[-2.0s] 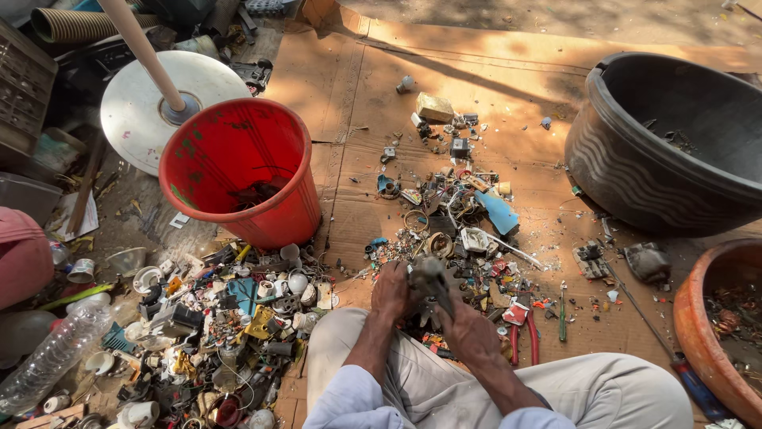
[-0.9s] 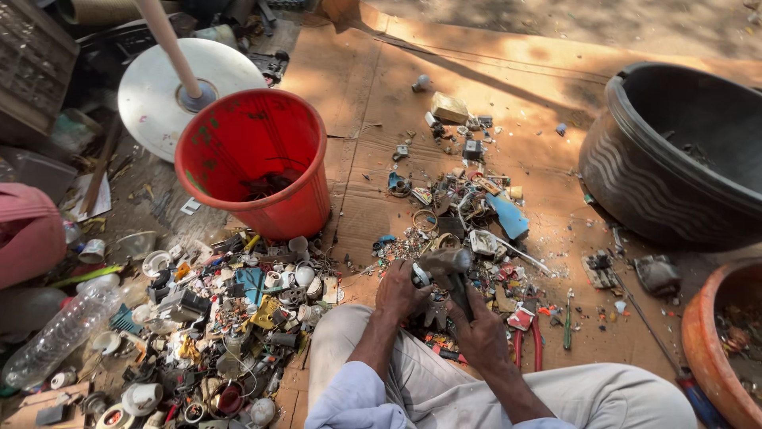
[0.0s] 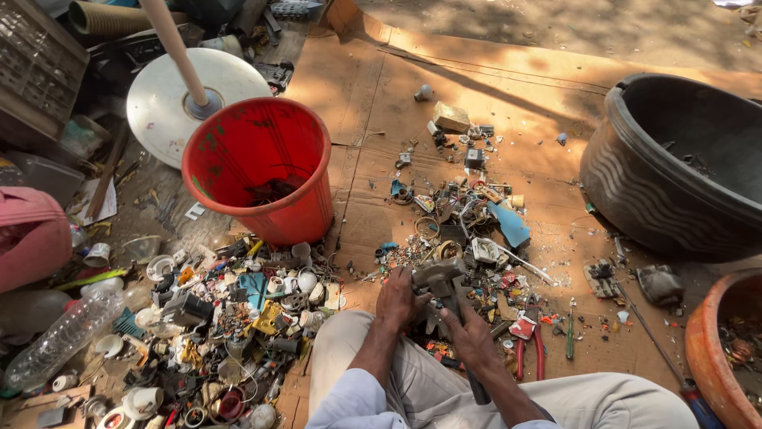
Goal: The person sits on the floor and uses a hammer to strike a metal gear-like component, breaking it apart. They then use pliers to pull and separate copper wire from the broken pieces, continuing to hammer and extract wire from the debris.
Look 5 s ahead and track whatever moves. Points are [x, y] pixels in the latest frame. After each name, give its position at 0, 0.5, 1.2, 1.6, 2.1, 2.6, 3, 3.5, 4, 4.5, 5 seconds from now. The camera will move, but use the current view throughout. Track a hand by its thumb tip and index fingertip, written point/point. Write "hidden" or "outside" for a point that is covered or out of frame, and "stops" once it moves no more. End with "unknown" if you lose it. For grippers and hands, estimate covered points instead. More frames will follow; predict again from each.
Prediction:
metal hammer: [450, 303] [454, 299] [459, 323] [452, 322] [466, 297] [456, 297] [460, 288] [458, 298] [458, 301] [457, 303] [454, 312]
left hand: [429, 299]/[413, 272] [429, 292]/[411, 265] [404, 287]/[414, 264] [427, 300]/[412, 265] [417, 287]/[416, 283] [412, 287]/[414, 281] [414, 283]/[411, 285] [410, 296]/[414, 285] [413, 296]/[416, 282] [412, 294]/[415, 281] [415, 288]/[415, 283]
right hand: [442, 309]/[444, 304] [450, 310]/[448, 307] [453, 316]/[449, 326] [444, 318]/[442, 329] [452, 310]/[463, 299] [449, 307]/[461, 292] [456, 303]/[473, 281] [455, 312]/[467, 289] [455, 314]/[469, 290] [457, 320]/[466, 309] [458, 330]/[470, 319]

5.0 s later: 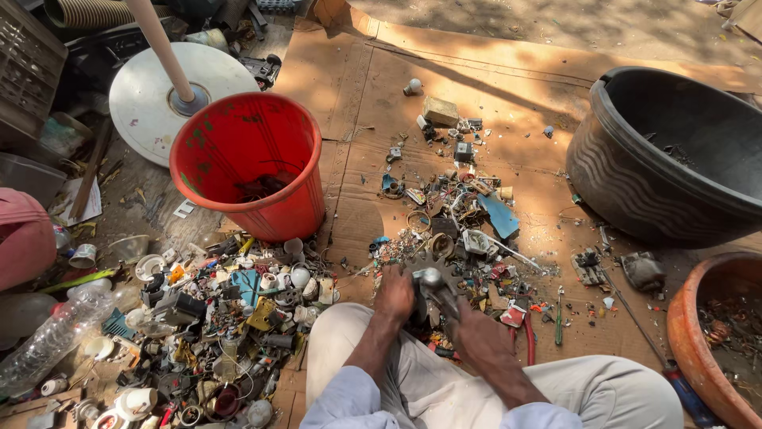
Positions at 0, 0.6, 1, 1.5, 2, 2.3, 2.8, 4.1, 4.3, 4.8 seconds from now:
metal hammer: [446, 304] [459, 316] [459, 334] [460, 337] [462, 337] [461, 335] [453, 320] [455, 287] [456, 303] [459, 306]
small round motor coil: [417, 275] [408, 258] [434, 293] [434, 297] [439, 292] [430, 290] [415, 276] stops
left hand: [408, 281]/[408, 276] [406, 265]/[410, 272] [426, 301]/[430, 307] [421, 290]/[426, 293] [438, 311]/[446, 302] [437, 304]/[425, 275] [422, 288]/[410, 260] [420, 288]/[410, 261] [412, 288]/[410, 260] [410, 287]/[411, 260]
right hand: [451, 321]/[463, 309] [452, 313]/[452, 320] [455, 307]/[456, 287] [443, 302]/[434, 298] [445, 302]/[434, 305] [441, 301]/[431, 311] [451, 307]/[436, 313] [449, 308]/[465, 282] [446, 311]/[456, 292] [449, 309]/[450, 304]

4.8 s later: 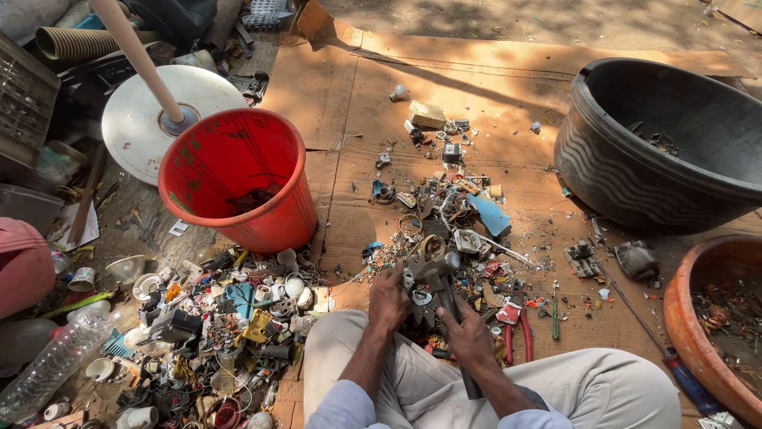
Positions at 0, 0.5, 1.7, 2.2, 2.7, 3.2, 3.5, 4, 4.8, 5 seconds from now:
metal hammer: [449, 305] [445, 304] [432, 290] [437, 292] [443, 286] [519, 300] [458, 277] [456, 284] [443, 313] [446, 321]
small round motor coil: [407, 278] [410, 279] [405, 276] [409, 275] [411, 277] [410, 280] [409, 279] [410, 286] [412, 284] [421, 293]
left hand: [401, 290]/[402, 263] [408, 284]/[403, 275] [398, 286]/[389, 257] [398, 281]/[388, 253] [397, 281]/[393, 260] [396, 284]/[389, 261] [394, 281]/[391, 265] [396, 285]/[392, 263] [396, 280]/[400, 275] [409, 286]/[413, 281]
right hand: [439, 309]/[440, 304] [435, 311]/[439, 301] [430, 307]/[446, 281] [434, 306]/[449, 302] [436, 297]/[449, 292] [481, 301]/[475, 297] [455, 301]/[457, 304] [450, 298]/[456, 305] [436, 315]/[448, 310] [429, 312]/[445, 286]

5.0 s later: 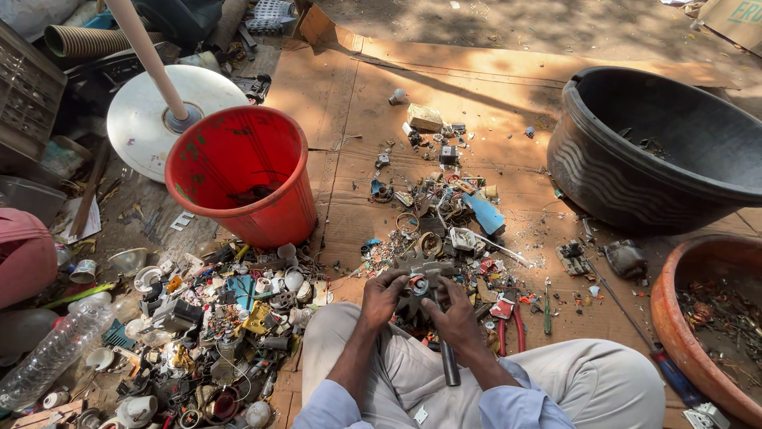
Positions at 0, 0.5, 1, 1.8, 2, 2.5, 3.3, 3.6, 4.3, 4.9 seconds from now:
metal hammer: [442, 310] [441, 306] [441, 293] [429, 289] [446, 269] [444, 267] [426, 290] [457, 267] [437, 275] [434, 316]
small round motor coil: [418, 284] [402, 276] [400, 273] [397, 271] [400, 271] [400, 271] [392, 272] [394, 270] [398, 269] [398, 276]
left hand: [406, 277]/[410, 272] [391, 273]/[392, 272] [393, 269]/[394, 277] [390, 267]/[392, 280] [390, 269]/[392, 281] [389, 270]/[391, 279] [387, 267]/[388, 278] [384, 268]/[388, 280] [387, 265]/[386, 279] [389, 265]/[395, 257]
right hand: [426, 302]/[441, 277] [434, 298]/[432, 304] [431, 297]/[435, 299] [425, 302]/[440, 282] [440, 296]/[456, 274] [439, 290]/[453, 269] [424, 307]/[438, 285] [445, 295]/[463, 272] [431, 289]/[447, 271] [426, 319]/[436, 320]

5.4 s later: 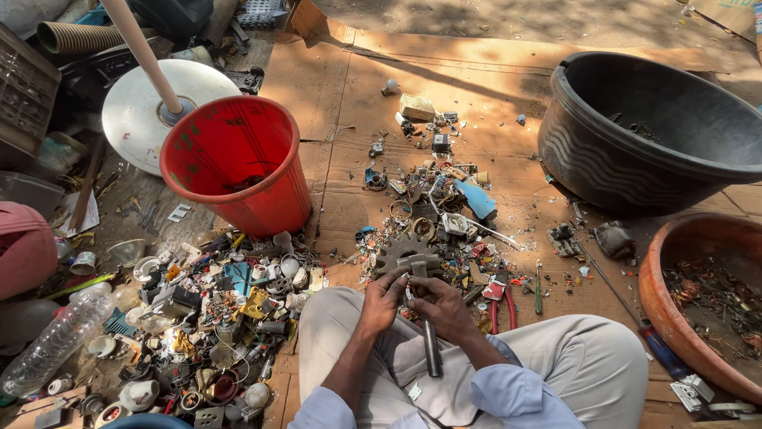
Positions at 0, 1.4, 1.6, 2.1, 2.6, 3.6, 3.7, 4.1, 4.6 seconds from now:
small round motor coil: [407, 287] [407, 295] [409, 297] [408, 296] [402, 295] [394, 290] [390, 289] [393, 290] [401, 290]
copper wire bundle: hidden hidden hidden hidden [409, 296] [414, 303] [425, 300] [463, 281] [414, 298]
left hand: [404, 280]/[408, 272] [401, 276]/[403, 269] [407, 286]/[402, 270] [401, 287]/[394, 268] [400, 285]/[391, 267] [389, 269]/[400, 267] [385, 265]/[396, 263] [391, 268]/[401, 266] [401, 275]/[405, 268]
right hand: [409, 304]/[408, 283] [416, 302]/[410, 295] [425, 290]/[419, 289] [429, 288]/[427, 288] [423, 290]/[419, 288] [455, 268]/[446, 273] [459, 268]/[449, 270] [539, 271]/[533, 267] [406, 302]/[409, 293]

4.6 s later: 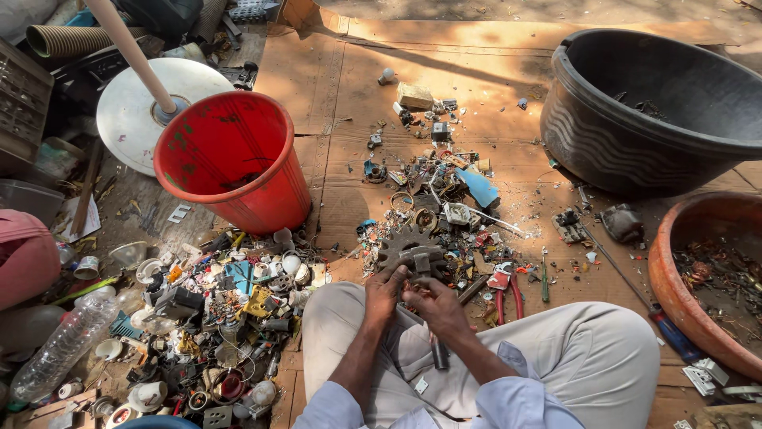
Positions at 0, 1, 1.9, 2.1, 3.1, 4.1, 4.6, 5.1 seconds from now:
copper wire bundle: [416, 292] [449, 303] [444, 292] [436, 282] [417, 314] [408, 307] [417, 300] [418, 300]
left hand: [402, 269]/[407, 262] [397, 263]/[402, 261] [383, 257]/[392, 260] [403, 264]/[410, 272] [412, 271]/[413, 268] [389, 263]/[394, 253] [396, 265]/[401, 260] [396, 270]/[400, 263]
right hand: [408, 296]/[411, 287] [472, 267]/[466, 273] [464, 278]/[455, 278] [466, 259]/[459, 265] [416, 294]/[414, 300] [409, 311]/[419, 323] [433, 281]/[424, 290] [414, 299]/[420, 284]

